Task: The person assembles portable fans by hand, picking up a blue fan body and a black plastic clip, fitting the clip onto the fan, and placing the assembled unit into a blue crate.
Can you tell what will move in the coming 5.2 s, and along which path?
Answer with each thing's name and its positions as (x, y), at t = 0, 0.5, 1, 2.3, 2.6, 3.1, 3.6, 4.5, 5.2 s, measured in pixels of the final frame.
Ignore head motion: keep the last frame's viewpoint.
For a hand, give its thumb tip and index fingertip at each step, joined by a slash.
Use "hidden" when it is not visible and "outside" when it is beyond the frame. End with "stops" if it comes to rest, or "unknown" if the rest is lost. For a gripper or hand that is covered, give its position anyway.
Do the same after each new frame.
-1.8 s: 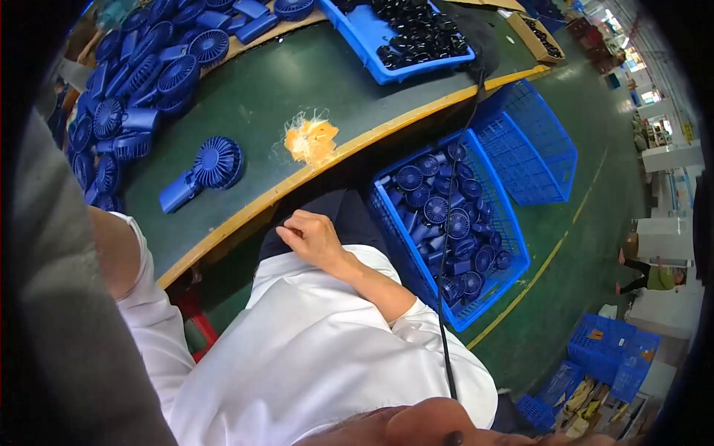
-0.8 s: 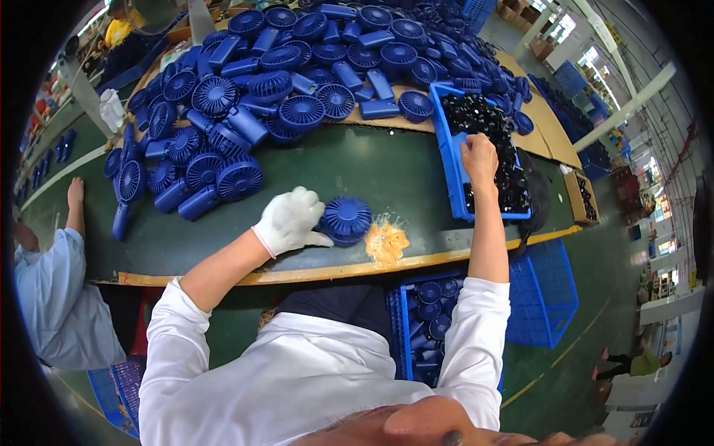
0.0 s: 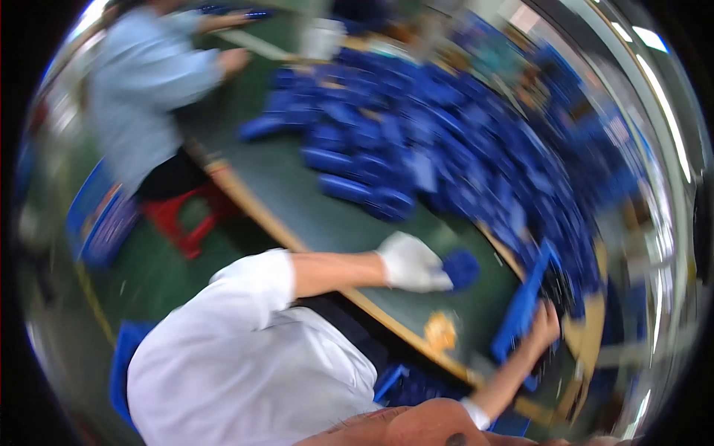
blue portable fan: (460, 269) (461, 248) (450, 263) (512, 300) stops
blue portable fan: (390, 203) (390, 203) (390, 203) (379, 207) (428, 289) (440, 299) (458, 238) (458, 252) (497, 281)
black plastic clip: hidden (431, 280) (416, 270) hidden hidden hidden hidden hidden hidden
left hand: (441, 283)/(421, 273) (434, 260)/(431, 267) (426, 282)/(418, 277) (359, 217)/(357, 193) (404, 289)/(406, 267) (416, 300)/(408, 277) (440, 260)/(434, 265) (439, 278)/(423, 276) (353, 170)/(353, 143)
right hand: (536, 301)/(537, 301) (422, 290)/(422, 288) (434, 286)/(423, 288) (506, 308)/(509, 319) (552, 326)/(554, 322) (551, 332)/(554, 330) (546, 320)/(543, 330) (447, 278)/(428, 276) (479, 297)/(489, 305)

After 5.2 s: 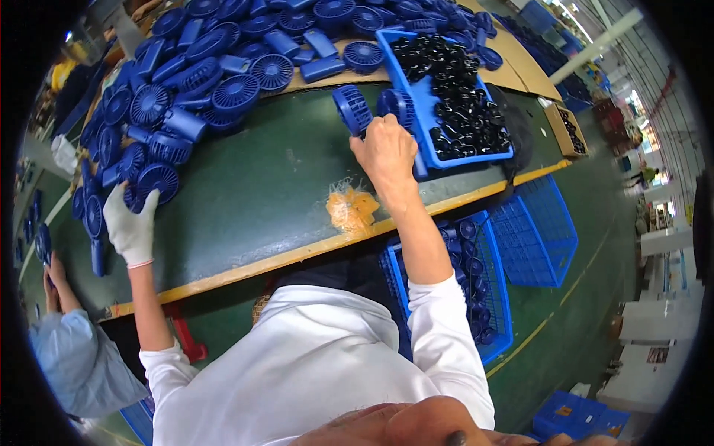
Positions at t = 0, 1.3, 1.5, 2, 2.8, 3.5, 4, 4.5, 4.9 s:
blue portable fan: (353, 109) (370, 104) stops
blue portable fan: (158, 184) (267, 143) (268, 137) (283, 139) (318, 147) (350, 120) stops
blue portable fan: (170, 147) (170, 147) (170, 147) (170, 147) (170, 147) (240, 154) (321, 161) (306, 170) (294, 177)
black plastic clip: hidden (340, 163) (314, 159) (275, 183) hidden hidden hidden hidden hidden
left hand: (151, 193)/(128, 182) (277, 185)/(275, 189) (291, 183)/(298, 180) (296, 178)/(297, 200) (298, 185)/(303, 197) (219, 181)/(209, 156) (305, 201)/(284, 160) (279, 197)/(266, 177) (277, 198)/(259, 181)
right hand: (357, 139)/(374, 135) (347, 165)/(344, 156) (320, 164)/(322, 155) (299, 195)/(306, 187) (297, 187)/(301, 170) (428, 109)/(437, 112) (440, 102)/(440, 97) (425, 103)/(423, 107) (434, 112)/(442, 95)

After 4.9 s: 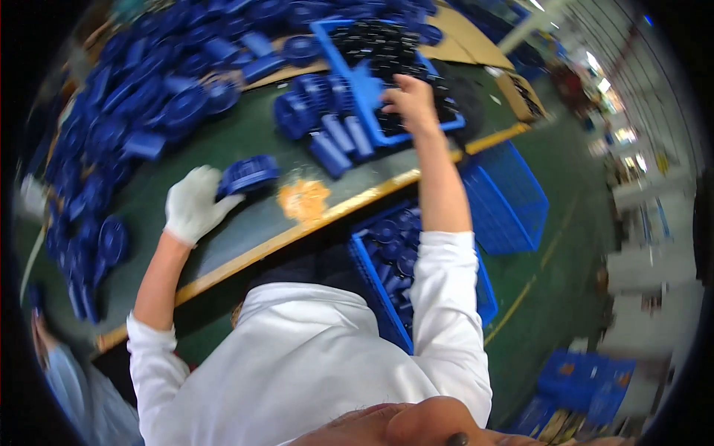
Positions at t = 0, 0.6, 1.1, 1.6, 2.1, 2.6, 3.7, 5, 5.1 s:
blue portable fan: (250, 176) (186, 122) (216, 131) (242, 142) (241, 142) (275, 115) (272, 123) stops
blue portable fan: (101, 135) (101, 135) (101, 135) (101, 135) (101, 135) (104, 137) (207, 210) (231, 174) (233, 176)
black plastic clip: hidden (381, 91) (280, 164) (243, 185) (244, 178) hidden hidden hidden hidden
black plastic clip: hidden hidden hidden hidden hidden hidden (382, 84) (241, 216) (240, 217)
left hand: (235, 199)/(216, 184) (189, 157)/(201, 153) (233, 170)/(240, 177) (256, 190)/(250, 188) (220, 165)/(254, 195) (131, 146)/(139, 149) (201, 235)/(175, 222) (261, 213)/(250, 212) (257, 212)/(248, 208)
right hand: (384, 94)/(392, 76) (378, 91)/(379, 87) (277, 170)/(283, 152) (279, 160)/(255, 179) (254, 155)/(246, 179) (281, 152)/(301, 147) (368, 87)/(381, 71) (271, 196)/(260, 211) (283, 192)/(260, 199)

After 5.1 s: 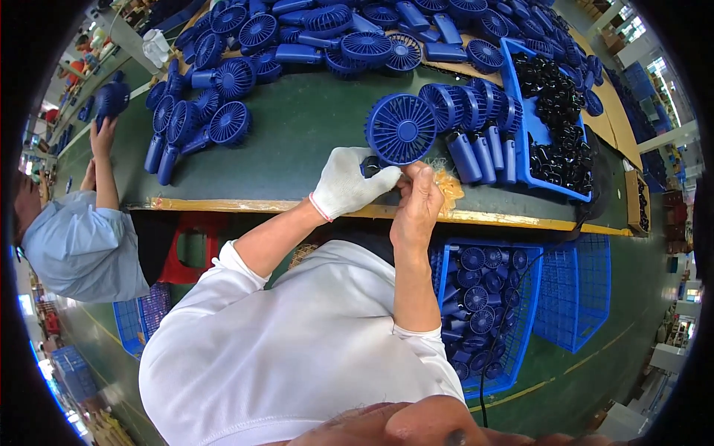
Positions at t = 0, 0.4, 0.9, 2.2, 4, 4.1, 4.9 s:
blue portable fan: (510, 114) (510, 114) (510, 114) (531, 255) hidden hidden hidden
blue portable fan: (490, 103) (490, 103) (490, 103) (506, 236) hidden hidden hidden
blue portable fan: (470, 108) (470, 108) (454, 94) (465, 258) hidden hidden hidden
blue portable fan: (442, 107) (442, 107) (428, 92) (427, 246) hidden hidden hidden
blue portable fan: (400, 128) (414, 141) (377, 91) (374, 214) hidden hidden hidden
blue portable fan: hidden hidden hidden hidden (188, 144) (188, 144) (246, 123)
left hand: (392, 173)/(382, 166) (371, 146)/(395, 183) (391, 116)/(394, 119) (394, 297)/(398, 254) (407, 279)/(419, 263) (372, 255)/(377, 239) (246, 152)/(213, 137)
right hand: (426, 168)/(399, 164) (383, 163)/(385, 154) (442, 134)/(470, 124) (427, 297)/(448, 287) (502, 287)/(508, 287) (497, 286)/(502, 285) (527, 124)/(534, 129)

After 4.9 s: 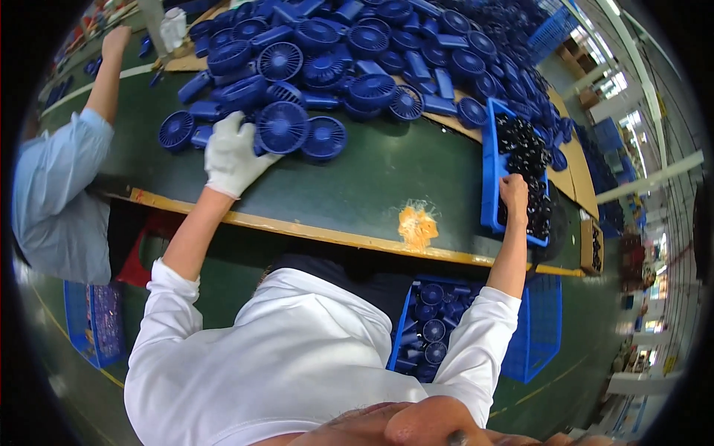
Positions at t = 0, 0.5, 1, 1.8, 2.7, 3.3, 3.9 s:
blue portable fan: (282, 126) (380, 210) (374, 176) (393, 137) (403, 150) (465, 155) (479, 165)
blue portable fan: (324, 138) (324, 138) (324, 138) (324, 138) (324, 138) (324, 138) (351, 141)
black plastic clip: hidden hidden (478, 175) hidden (391, 181) hidden hidden
left hand: (275, 151)/(250, 129) (349, 220)/(344, 195) (350, 183)/(330, 180) (385, 162)/(377, 188) (384, 161)/(387, 202) (344, 173)/(343, 157) (316, 162)/(306, 141)
right hand: (497, 177)/(501, 182) (508, 183)/(504, 172) (475, 175)/(472, 173) (383, 175)/(387, 165) (413, 170)/(384, 182) (444, 178)/(455, 187) (518, 179)/(521, 185)

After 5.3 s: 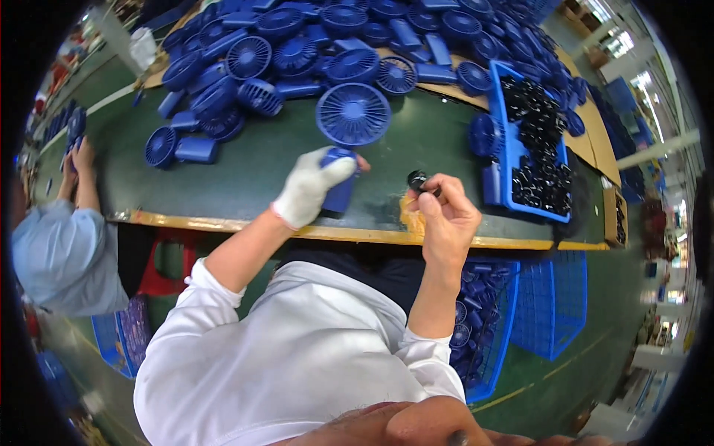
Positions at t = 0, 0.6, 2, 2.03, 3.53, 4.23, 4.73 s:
blue portable fan: (353, 114) (390, 143) (465, 132) stops
blue portable fan: (353, 65) (353, 65) (394, 186) (394, 189) (375, 130) (421, 143) (440, 132)
black plastic clip: (419, 182) (362, 182) hidden hidden hidden hidden hidden
left hand: (347, 159)/(356, 163) (380, 187)/(370, 186) (371, 201)/(358, 170) (372, 206)/(358, 175) (371, 172)/(360, 190) (378, 178)/(384, 174) (296, 167)/(287, 150)
right hand: (420, 196)/(423, 183) (410, 176)/(384, 185) (515, 155)/(518, 152) (515, 154)/(517, 150) (395, 184)/(403, 181) (390, 176)/(401, 166) (469, 145)/(482, 154)

